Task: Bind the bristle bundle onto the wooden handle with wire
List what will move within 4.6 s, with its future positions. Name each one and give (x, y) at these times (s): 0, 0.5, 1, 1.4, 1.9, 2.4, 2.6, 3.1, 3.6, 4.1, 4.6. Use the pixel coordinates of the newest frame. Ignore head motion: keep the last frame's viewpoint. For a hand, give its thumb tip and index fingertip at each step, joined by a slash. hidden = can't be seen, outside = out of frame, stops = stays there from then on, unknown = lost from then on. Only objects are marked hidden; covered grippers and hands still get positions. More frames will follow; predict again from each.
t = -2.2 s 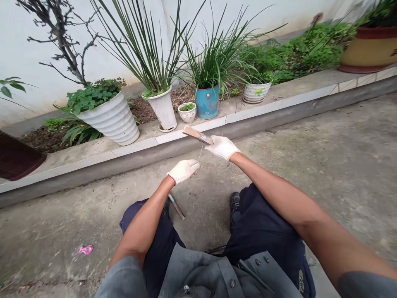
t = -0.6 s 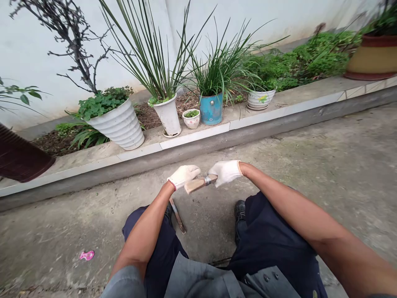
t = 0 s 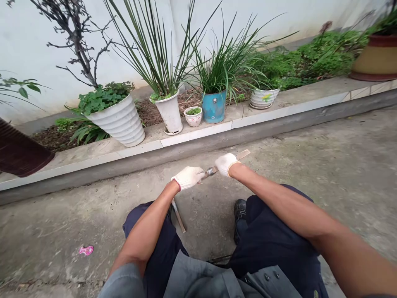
wooden handle with wire binding: (218, 167) (213, 171) (220, 170) (218, 181) (221, 159) (216, 179) (213, 163) (221, 170) (211, 157) (223, 173) (215, 152)
thin metal wire: (207, 173) (210, 172) (208, 176) (212, 178) (210, 166) (210, 177) (209, 166) (210, 173) (206, 161) (211, 174) (207, 160)
left hand: (204, 175)/(202, 181) (207, 175)/(205, 181) (205, 180)/(203, 185) (208, 172)/(205, 178) (207, 175)/(207, 179) (208, 173)/(204, 178) (209, 171)/(208, 177) (206, 173)/(205, 179) (207, 168)/(207, 174) (205, 172)/(205, 178) (207, 170)/(208, 174)
right hand: (222, 169)/(221, 169) (219, 180)/(221, 176) (222, 173)/(221, 172) (225, 187)/(226, 182) (225, 164)/(224, 161) (224, 185)/(224, 182) (216, 172)/(219, 169) (224, 172)/(223, 172) (212, 167)/(216, 164) (227, 174)/(225, 173) (217, 159)/(220, 157)

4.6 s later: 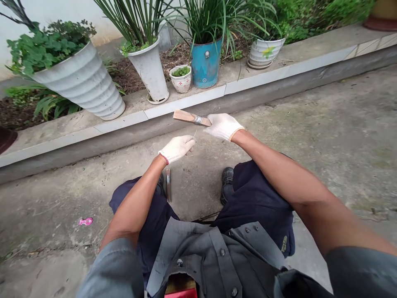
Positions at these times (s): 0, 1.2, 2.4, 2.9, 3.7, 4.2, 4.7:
wooden handle with wire binding: (203, 122) (211, 131) (205, 154) (205, 122) (200, 129) (210, 147) (203, 128)
thin metal wire: (195, 131) (199, 137) (196, 150) (195, 130) (194, 134) (196, 146) (195, 134)
right hand: (206, 130)/(209, 127) (216, 135)/(215, 133) (213, 155)/(210, 155) (206, 130)/(209, 127) (203, 140)/(207, 137) (216, 150)/(214, 149) (205, 137)/(210, 134)

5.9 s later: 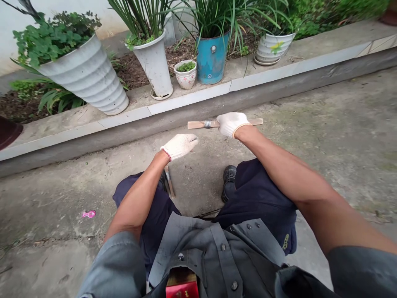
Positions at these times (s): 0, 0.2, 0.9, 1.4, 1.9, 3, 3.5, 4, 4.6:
wooden handle with wire binding: (217, 124) (216, 143) (217, 125) (207, 143) (216, 124) (218, 134) (212, 147) (216, 122) (210, 141)
thin metal wire: (203, 132) (202, 142) (202, 134) (202, 142) (203, 134) (203, 140) (202, 143) (203, 131) (204, 141)
right hand: (222, 129)/(221, 128) (224, 146)/(221, 145) (220, 133)/(219, 130) (213, 151)/(216, 148) (220, 130)/(219, 128) (222, 141)/(219, 138) (222, 153)/(223, 149) (220, 128)/(220, 126) (217, 149)/(219, 145)

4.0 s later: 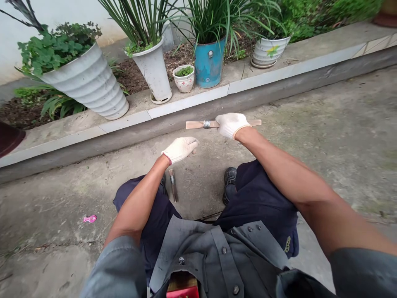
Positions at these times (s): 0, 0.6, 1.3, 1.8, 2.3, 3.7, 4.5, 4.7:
wooden handle with wire binding: (215, 124) (209, 144) (213, 152) (206, 127) (215, 150) (207, 150) (208, 156) (209, 158)
thin metal wire: (202, 134) (204, 144) (202, 150) (200, 136) (203, 150) (201, 149) (203, 147) (201, 155)
left hand: (197, 143)/(198, 148) (195, 143)/(194, 149) (197, 146)/(196, 152) (198, 144)/(197, 151) (198, 147)/(199, 151) (198, 146)/(195, 153) (201, 152)/(199, 158) (199, 150)/(197, 157)
right hand: (219, 131)/(219, 128) (216, 152)/(218, 147) (221, 154)/(219, 153) (211, 138)/(215, 135) (220, 152)/(219, 150) (217, 153)/(215, 152) unknown

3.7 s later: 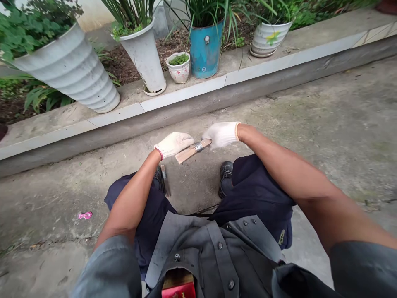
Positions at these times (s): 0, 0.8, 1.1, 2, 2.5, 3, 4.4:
wooden handle with wire binding: (202, 145) (204, 151) (205, 153) (208, 150) (205, 116) hidden (201, 134)
thin metal wire: (196, 144) (198, 142) (196, 151) (197, 149) (198, 128) (195, 146) (196, 137)

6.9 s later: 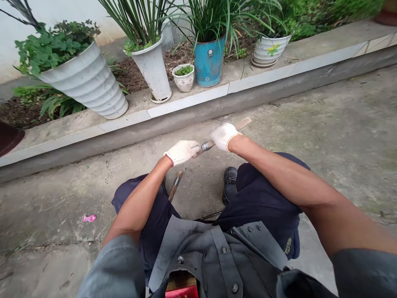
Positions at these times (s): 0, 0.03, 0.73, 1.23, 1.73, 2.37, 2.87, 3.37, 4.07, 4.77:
wooden handle with wire binding: (214, 141) (214, 145) (210, 125) (212, 155) (212, 127) (214, 127) (215, 127) (212, 154) (220, 136) (200, 139)
wooden stick wire spool: (175, 186) (175, 186) (178, 187) (172, 185) (175, 185) (175, 184) (170, 185) (169, 185) (171, 185) (168, 201)
thin metal wire: (202, 147) (202, 148) (201, 140) (203, 152) (202, 138) (206, 152) (202, 138) (203, 152) (204, 144) (193, 152)
left hand: (199, 149)/(198, 155) (199, 149)/(197, 155) (202, 149)/(200, 156) (198, 147)/(198, 153) (201, 148)/(200, 154) (201, 149)/(198, 156) (199, 148)/(200, 153) (198, 149)/(197, 155) (200, 153)/(199, 159) (191, 165)/(195, 170)
right hand: (217, 146)/(217, 144) (218, 148)/(216, 147) (212, 133)/(215, 131) (223, 157)/(220, 156) (216, 135)/(218, 133) unknown

